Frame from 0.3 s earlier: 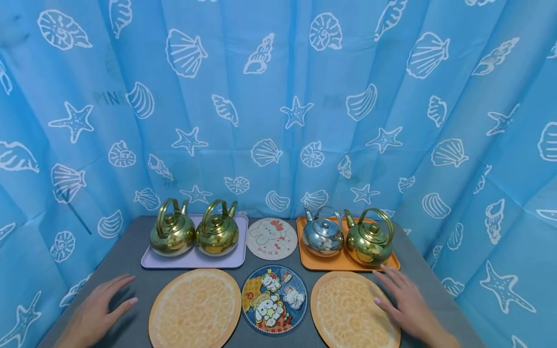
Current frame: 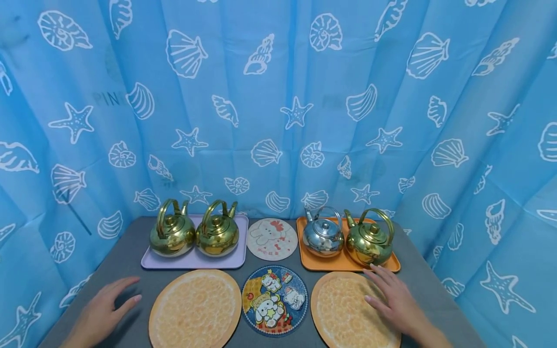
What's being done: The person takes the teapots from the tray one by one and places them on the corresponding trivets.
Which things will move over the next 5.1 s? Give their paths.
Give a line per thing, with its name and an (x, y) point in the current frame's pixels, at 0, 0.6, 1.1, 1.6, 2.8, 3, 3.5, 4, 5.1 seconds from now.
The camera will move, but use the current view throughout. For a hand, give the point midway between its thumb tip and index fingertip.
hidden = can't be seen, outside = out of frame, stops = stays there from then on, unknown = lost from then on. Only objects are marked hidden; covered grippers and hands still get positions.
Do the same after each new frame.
left hand: (147, 288) (151, 285) (154, 273) (155, 264) (157, 244) (156, 240) (158, 230) (160, 219) (166, 206)
right hand: (369, 283) (351, 279) (338, 278) (327, 270) (291, 264) (288, 263) (276, 259) (266, 257) (250, 254)

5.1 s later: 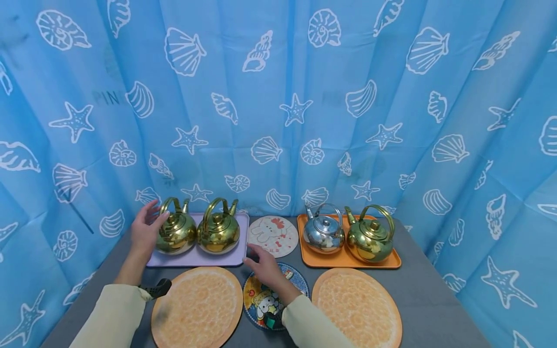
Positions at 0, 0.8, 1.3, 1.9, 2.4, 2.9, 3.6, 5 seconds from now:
gold teapot: (176, 232) (176, 232) (176, 233) (176, 233) (175, 235) (173, 235) (171, 241) (177, 264)
left hand: (167, 205) (170, 206) (168, 208) (168, 209) (166, 211) (164, 210) (163, 214) (170, 241)

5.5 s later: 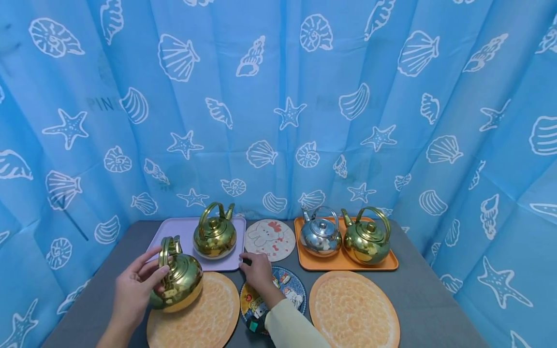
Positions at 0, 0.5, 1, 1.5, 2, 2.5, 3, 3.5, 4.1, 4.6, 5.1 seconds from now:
gold teapot: (176, 278) (182, 288) (187, 296) (188, 298) (189, 298) (189, 301) stops
left hand: (171, 256) (177, 265) (183, 273) (187, 275) (188, 277) (189, 281) (187, 285) (170, 285) (162, 275) (161, 271) (155, 266)

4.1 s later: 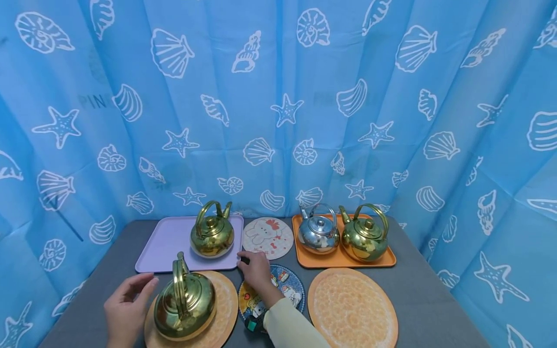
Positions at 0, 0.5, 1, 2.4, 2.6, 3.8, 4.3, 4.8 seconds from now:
left hand: (159, 276) (158, 271) (152, 266) (149, 267) stops
right hand: (243, 257) (243, 257) (243, 257) (243, 257) (243, 258) (230, 225) (218, 217) (211, 213)

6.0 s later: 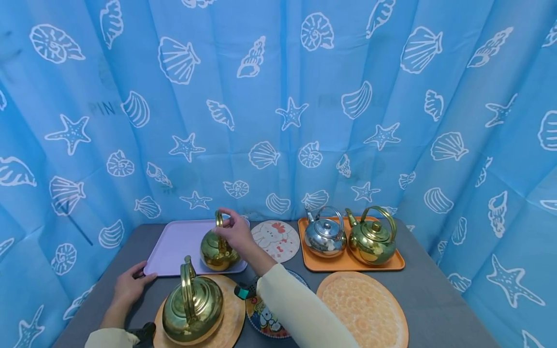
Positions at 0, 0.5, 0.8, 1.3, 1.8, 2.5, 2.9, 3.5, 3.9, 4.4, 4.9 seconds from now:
gold teapot: (221, 246) (224, 248) (225, 248) (224, 247) (226, 246) (240, 239) (248, 239) (261, 235) (267, 233) (271, 233) (273, 234)
right hand: (221, 219) (225, 221) (226, 221) (227, 221) (230, 220) (244, 215) (253, 214) (266, 211) (272, 209) (278, 209) (279, 209)

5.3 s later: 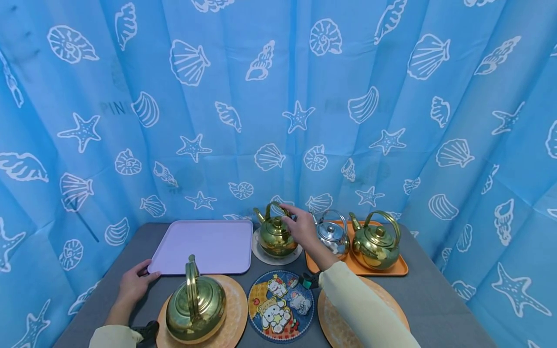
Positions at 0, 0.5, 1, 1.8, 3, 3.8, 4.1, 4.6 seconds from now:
right hand: (286, 211) (288, 211) (291, 214) (302, 225) (342, 246) (389, 254) (399, 256) (406, 262)

